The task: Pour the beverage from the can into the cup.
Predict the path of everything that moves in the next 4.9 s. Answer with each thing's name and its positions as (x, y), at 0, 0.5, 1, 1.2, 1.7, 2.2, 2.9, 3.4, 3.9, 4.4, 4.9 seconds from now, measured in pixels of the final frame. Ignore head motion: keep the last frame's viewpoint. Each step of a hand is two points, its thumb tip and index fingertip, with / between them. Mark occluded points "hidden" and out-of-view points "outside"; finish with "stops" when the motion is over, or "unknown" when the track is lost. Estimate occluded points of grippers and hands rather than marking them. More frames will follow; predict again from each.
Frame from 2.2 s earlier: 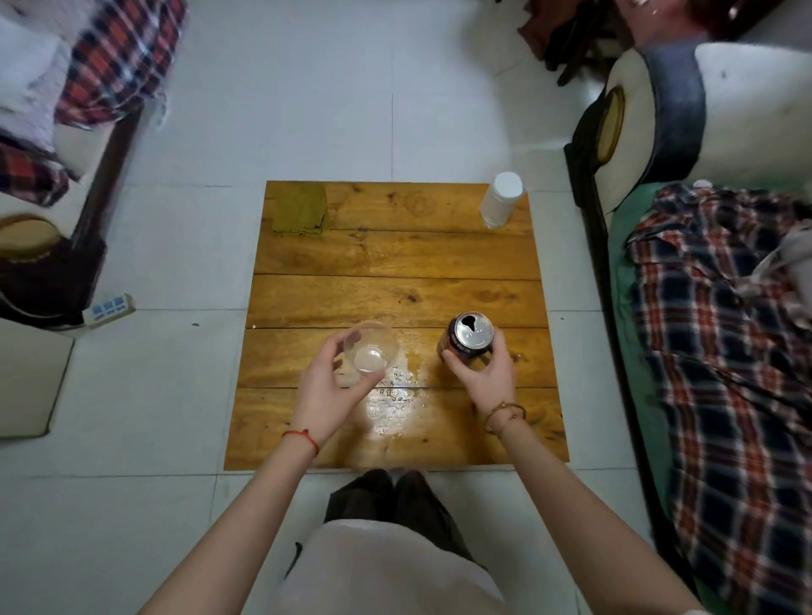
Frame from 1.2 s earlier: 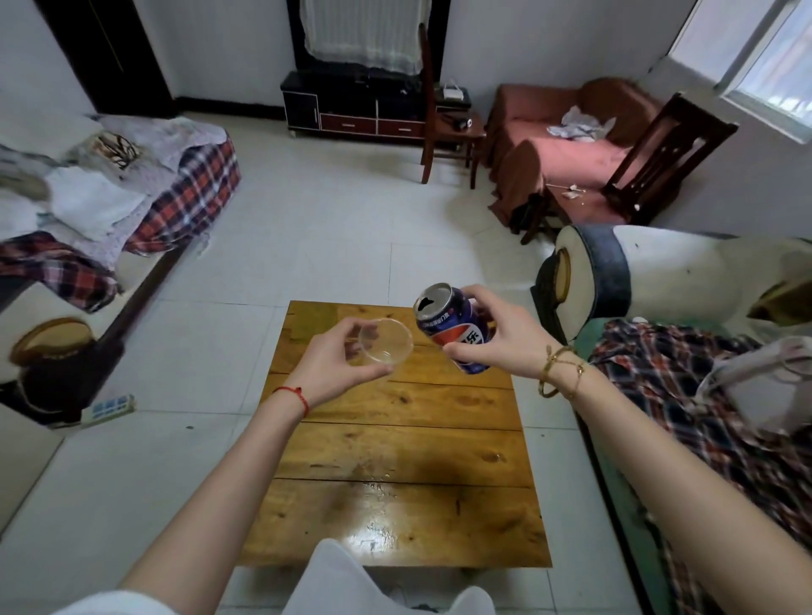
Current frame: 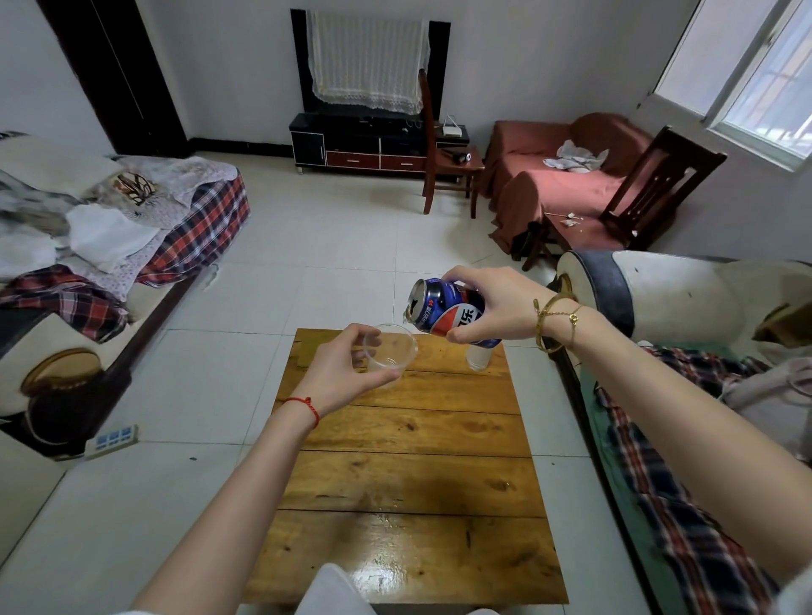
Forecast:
right hand: (446, 334)/(438, 282) (445, 331)/(437, 279) (443, 332)/(435, 278) (444, 335)/(434, 281) (444, 338)/(434, 284) (447, 339)/(437, 286) (452, 344)/(441, 290) (452, 343)/(442, 291) (454, 344)/(443, 294) (458, 343)/(445, 293) (463, 341)/(449, 292)

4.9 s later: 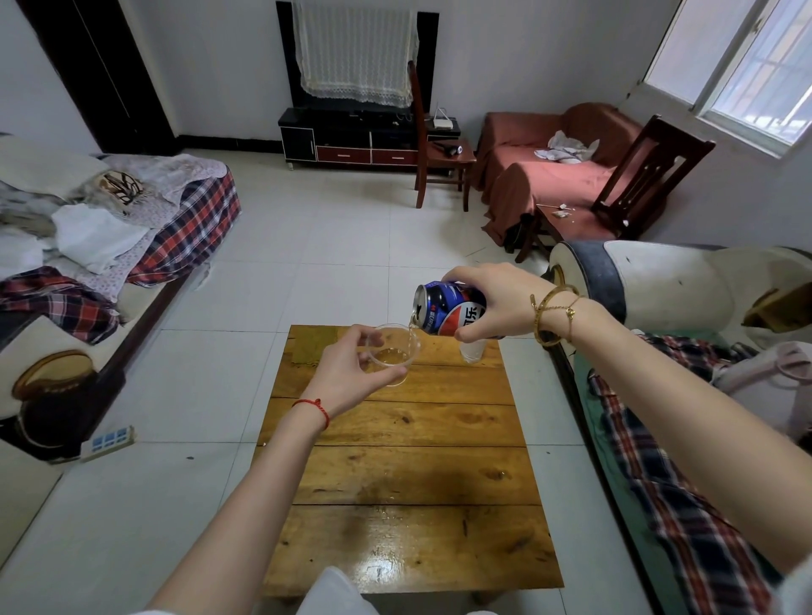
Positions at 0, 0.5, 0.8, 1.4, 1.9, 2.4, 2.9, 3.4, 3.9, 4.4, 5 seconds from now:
blue Pepsi can: (455, 309) (458, 309) (461, 309) (460, 304) (463, 301) (462, 304) (460, 304) (459, 304) (459, 304) (461, 308) (450, 328)
right hand: (453, 331)/(439, 284) (457, 330)/(442, 282) (458, 331)/(444, 283) (459, 325)/(444, 279) (462, 325)/(447, 278) (462, 325)/(446, 277) (457, 327)/(443, 280) (457, 327)/(441, 280) (459, 327)/(441, 280) (461, 330)/(443, 283) (446, 351)/(434, 303)

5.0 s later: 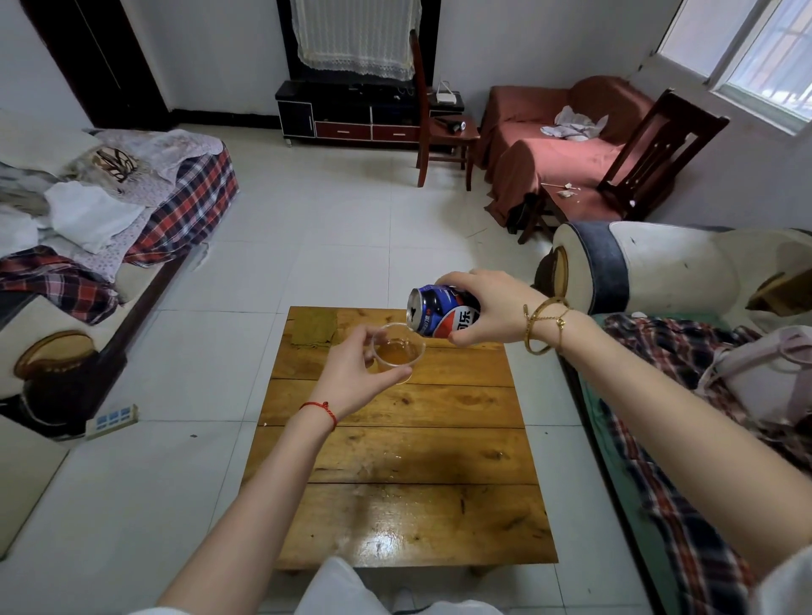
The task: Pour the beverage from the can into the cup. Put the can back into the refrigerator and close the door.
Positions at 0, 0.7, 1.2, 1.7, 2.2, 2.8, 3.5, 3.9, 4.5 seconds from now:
blue Pepsi can: (449, 313) (443, 359) (449, 418) (441, 441) (438, 437) (432, 407) (391, 436) (359, 566) outside
clear plastic cup: (396, 350) (376, 372) (364, 422) (357, 446) stops
left hand: (411, 369)/(388, 332) (390, 389)/(367, 356) (379, 432)/(358, 409) (369, 457)/(350, 434) (369, 467)/(345, 439) (392, 429)/(401, 441) (366, 452)/(378, 461) (335, 590)/(351, 584) outside
right hand: (445, 336)/(433, 287) (429, 377)/(448, 340) (435, 434)/(454, 407) (428, 453)/(447, 432) (422, 447)/(442, 429) (421, 426)/(448, 395) (387, 464)/(406, 417) (365, 606)/(367, 530) outside

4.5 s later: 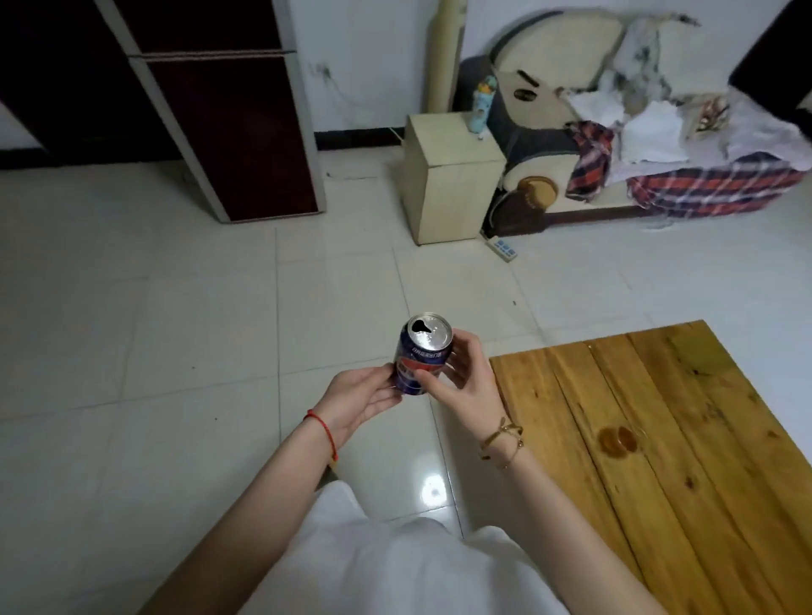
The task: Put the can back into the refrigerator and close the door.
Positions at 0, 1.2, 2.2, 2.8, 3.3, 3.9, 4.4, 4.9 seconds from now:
blue Pepsi can: (422, 354) (112, 120) (27, 6) outside outside outside outside outside
maroon upper refrigerator door: (197, 25) (197, 25) (197, 25) (197, 25) (197, 25) outside outside outside
left hand: (393, 368)/(402, 373) (100, 140)/(118, 152) (19, 25)/(36, 40) outside outside outside outside outside
right hand: (418, 377)/(443, 338) (112, 130)/(124, 108) (17, 9)/(46, 4) outside outside outside outside outside

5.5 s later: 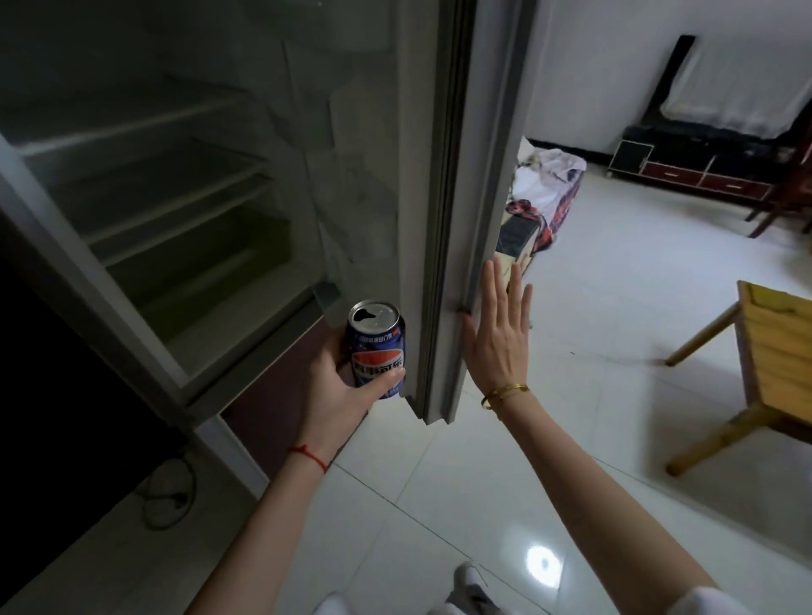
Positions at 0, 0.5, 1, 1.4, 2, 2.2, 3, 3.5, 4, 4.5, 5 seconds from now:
blue Pepsi can: (376, 349) (496, 280) (559, 224) (559, 172) (525, 107) (523, 104) (519, 124) (533, 127) (533, 127) (533, 127) hidden
maroon upper refrigerator door: (400, 190) (434, 163) (432, 142) (426, 123) (418, 120) (416, 116) (417, 116) (436, 119) (475, 136) (476, 161) (412, 163)
left hand: (400, 378)/(368, 328) (511, 305)/(475, 264) (565, 248)/(530, 208) (568, 192)/(532, 161) (536, 124)/(505, 98) (532, 121)/(507, 97) (527, 141)/(495, 115) (554, 186)/(527, 155) (569, 226)/(534, 196) (555, 263)/(514, 241) (449, 307)/(397, 292)
right hand: (469, 307)/(497, 261) (548, 262)/(574, 214) (570, 213)/(597, 171) (579, 178)/(587, 163) (578, 150)/(577, 149) (578, 145)/(575, 146) (576, 148)/(573, 147) (587, 160)/(580, 156) (595, 200)/(585, 184) (560, 247)/(556, 210) (459, 290)/(447, 247)

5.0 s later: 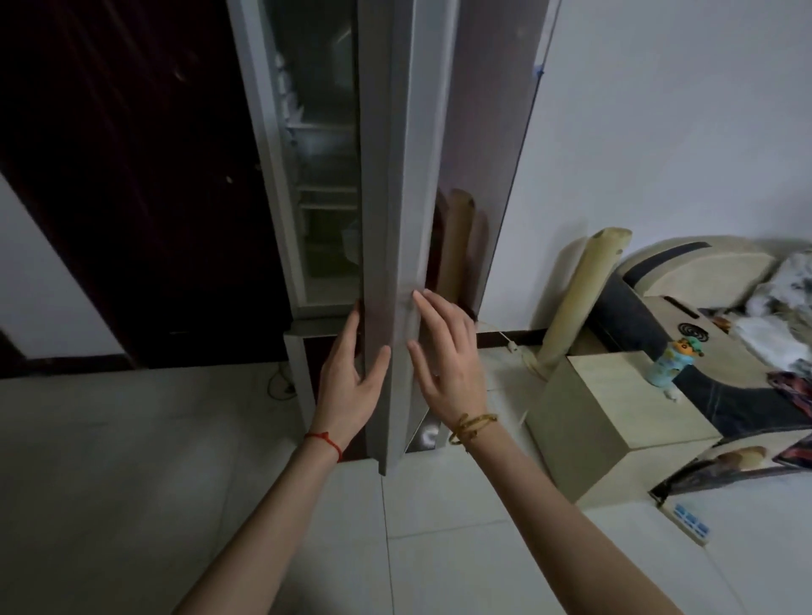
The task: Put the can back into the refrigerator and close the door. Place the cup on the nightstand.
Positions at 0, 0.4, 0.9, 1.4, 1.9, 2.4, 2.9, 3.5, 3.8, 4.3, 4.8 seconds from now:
maroon upper refrigerator door: (450, 209) (393, 165) (366, 152) (363, 133) (362, 133) (361, 165) (361, 165) (361, 165) (361, 165) hidden hidden
left hand: (390, 346)/(358, 302) (298, 295)/(290, 265) (257, 260)/(249, 227) (256, 229)/(246, 195) (260, 227)/(247, 192) (254, 262)/(255, 233) (281, 307)/(300, 278) (416, 465)/(454, 435) outside outside outside
right hand: (408, 338)/(422, 294) (318, 284)/(326, 241) (281, 237)/(283, 201) (280, 217)/(280, 184) (278, 210)/(280, 178) (312, 261)/(333, 239) (338, 336)/(370, 316) (469, 569)/(525, 558) outside outside unknown

